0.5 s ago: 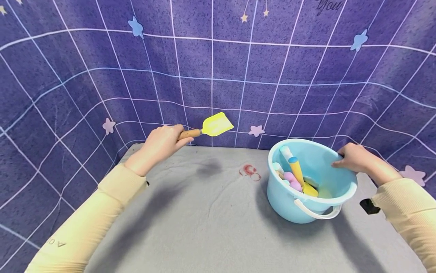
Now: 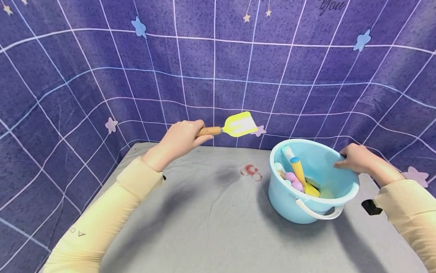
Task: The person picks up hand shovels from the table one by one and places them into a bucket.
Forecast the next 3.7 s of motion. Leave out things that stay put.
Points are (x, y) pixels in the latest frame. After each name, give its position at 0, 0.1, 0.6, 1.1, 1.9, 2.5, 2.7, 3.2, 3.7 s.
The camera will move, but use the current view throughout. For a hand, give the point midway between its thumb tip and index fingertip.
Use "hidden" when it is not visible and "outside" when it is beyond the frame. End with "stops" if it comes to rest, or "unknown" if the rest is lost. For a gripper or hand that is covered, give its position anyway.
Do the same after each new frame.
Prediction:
yellow hand shovel with wooden handle: (228, 128) (233, 128) (255, 135) (278, 153) (298, 167) (304, 177) (306, 180) (307, 184) hidden
left hand: (201, 137) (205, 137) (225, 139) (248, 151) (274, 157) (292, 167) (294, 170) (297, 175) unknown

